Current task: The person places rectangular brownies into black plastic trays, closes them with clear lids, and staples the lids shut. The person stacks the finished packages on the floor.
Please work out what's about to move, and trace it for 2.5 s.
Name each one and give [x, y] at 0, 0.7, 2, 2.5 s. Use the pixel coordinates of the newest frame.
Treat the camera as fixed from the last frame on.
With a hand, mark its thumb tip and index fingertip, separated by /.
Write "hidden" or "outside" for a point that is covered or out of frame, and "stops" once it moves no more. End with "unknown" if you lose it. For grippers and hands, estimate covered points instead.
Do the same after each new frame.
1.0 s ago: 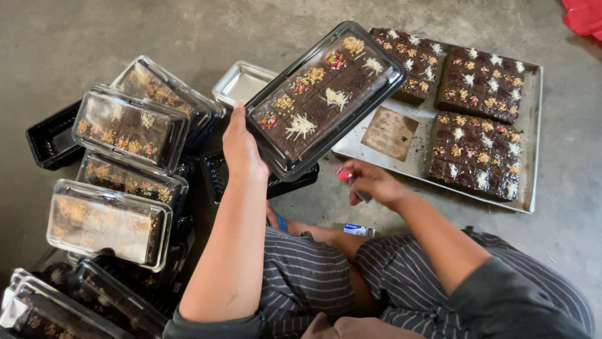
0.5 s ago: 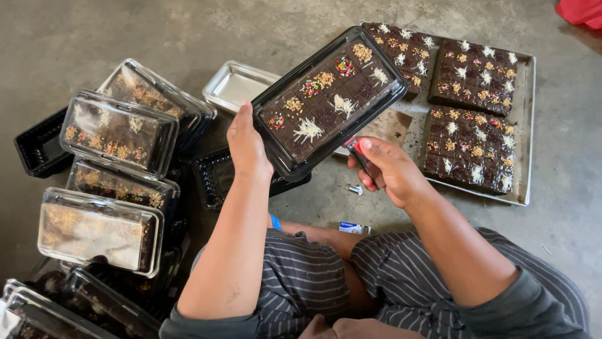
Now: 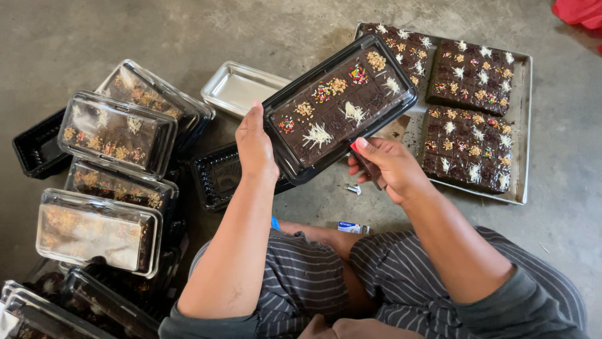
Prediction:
black brownie tray with clear lid: [337, 105] [342, 119] [363, 262] [366, 276]
small red and metal stapler: [367, 160] [452, 135] [410, 240] [408, 253]
left hand: [254, 105]/[269, 105] [257, 101]/[272, 102] [363, 182]/[351, 199] [378, 197]/[367, 212]
right hand: [363, 141]/[354, 153] [453, 108]/[427, 119] [404, 263]/[407, 244] [405, 272]/[422, 257]

